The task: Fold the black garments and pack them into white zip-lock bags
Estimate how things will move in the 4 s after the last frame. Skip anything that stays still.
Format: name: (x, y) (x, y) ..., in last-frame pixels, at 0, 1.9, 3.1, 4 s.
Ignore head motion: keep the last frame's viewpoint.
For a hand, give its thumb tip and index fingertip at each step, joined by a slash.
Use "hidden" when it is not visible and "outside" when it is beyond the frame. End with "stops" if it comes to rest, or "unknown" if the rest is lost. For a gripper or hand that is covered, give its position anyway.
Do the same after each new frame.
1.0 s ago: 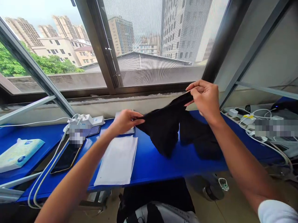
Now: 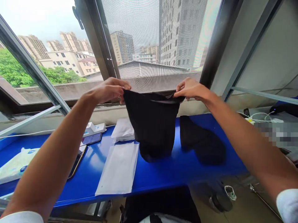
black underwear: (154, 124) (159, 127) (158, 146) (161, 155)

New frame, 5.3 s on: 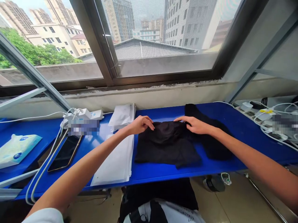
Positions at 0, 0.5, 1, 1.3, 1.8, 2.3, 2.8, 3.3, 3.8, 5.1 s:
black underwear: (167, 142) (167, 141) (167, 140) (166, 141) (165, 146) (166, 148) (174, 161) (167, 164) (163, 159) (166, 157)
left hand: (147, 125)/(154, 129) (160, 122)/(159, 122) (161, 123)/(157, 122) (158, 124)/(158, 121) (147, 153)/(152, 151) (147, 162)/(155, 156) (174, 182)/(177, 163) (159, 178)/(161, 160) (154, 174)/(152, 156) (154, 154)/(149, 138)
right hand: (186, 124)/(174, 121) (177, 118)/(174, 117) (177, 119)/(176, 117) (177, 124)/(177, 121) (193, 144)/(183, 146) (193, 158)/(180, 145) (202, 180)/(189, 179) (158, 160)/(159, 146) (157, 149)/(156, 148) (164, 147)/(162, 142)

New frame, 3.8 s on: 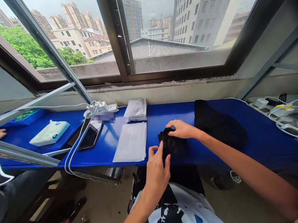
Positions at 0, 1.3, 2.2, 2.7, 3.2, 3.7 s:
black underwear: (173, 144) (178, 139) (174, 156) (177, 143) (184, 136) hidden
white zip-lock bag: (131, 142) (131, 142) (138, 129) (158, 123) (167, 132) (172, 139)
left hand: (166, 155)/(164, 140) (167, 136)/(163, 124) (139, 143)/(145, 138) (154, 148)/(167, 131) (170, 160)/(181, 144) (165, 140)/(160, 129)
right hand: (168, 136)/(166, 136) (176, 130)/(174, 128) (173, 142)/(172, 138) (174, 134)/(173, 131) (174, 131)/(173, 128) (174, 144)/(169, 134)

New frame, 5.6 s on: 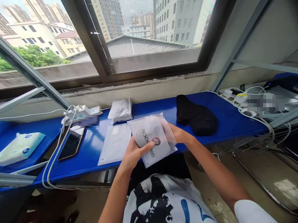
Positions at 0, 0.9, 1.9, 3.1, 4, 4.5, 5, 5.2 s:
black underwear: hidden (150, 117) (139, 121) hidden hidden hidden hidden hidden
black underwear: (197, 116) (197, 116) (197, 116) (197, 116) (197, 116) (194, 117) (173, 117) (151, 108)
white zip-lock bag: (152, 139) (149, 121) (152, 121) (122, 103) (120, 105) stops
left hand: (153, 141)/(150, 135) (120, 126)/(110, 118) (173, 117)/(174, 119) (118, 101)/(115, 99) (131, 105)/(127, 100) (129, 92)/(126, 85) (167, 100)/(166, 99) (153, 78)/(152, 82)
right hand: (156, 142)/(150, 125) (165, 118)/(162, 117) (171, 118)/(167, 122) (147, 139)/(144, 143) (147, 143)/(143, 147) (198, 110)/(198, 108) (165, 97)/(162, 87) (162, 95)/(162, 86)

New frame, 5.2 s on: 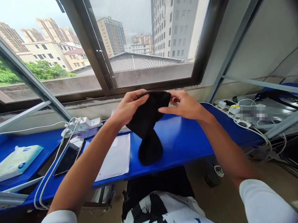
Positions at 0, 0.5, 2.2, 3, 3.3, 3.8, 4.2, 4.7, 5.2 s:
black underwear: (149, 123) (136, 124) (147, 96) (148, 92) (154, 125) (156, 138) (159, 144) (158, 138) (158, 140)
left hand: (151, 97)/(150, 100) (121, 90)/(124, 90) (107, 78)/(105, 80) (124, 91)/(119, 89) (129, 142)/(128, 141) (155, 152)/(150, 138) (149, 127)/(145, 116) (145, 126)/(147, 120) (150, 128)/(151, 125)
right hand: (159, 111)/(159, 102) (147, 125)/(142, 107) unknown

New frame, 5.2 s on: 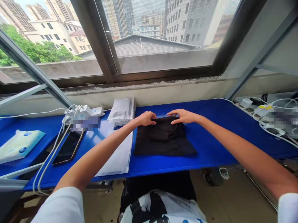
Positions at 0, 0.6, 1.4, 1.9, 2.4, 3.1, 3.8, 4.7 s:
black underwear: (163, 138) (166, 128) (160, 124) (161, 140) (164, 135) (170, 137) (166, 142) (165, 145)
left hand: (155, 123)/(156, 119) (152, 130)/(155, 126) (155, 119)/(156, 113) (155, 121)/(157, 119) (152, 121)/(153, 118) (150, 151)/(156, 149) (139, 154)/(149, 153) (140, 158)/(149, 153)
right hand: (172, 122)/(168, 117) (186, 119)/(180, 120) (164, 110)/(161, 105) (172, 120)/(167, 119) (177, 119)/(177, 118) (197, 134)/(185, 126) (177, 162)/(169, 143) (191, 152)/(184, 144)

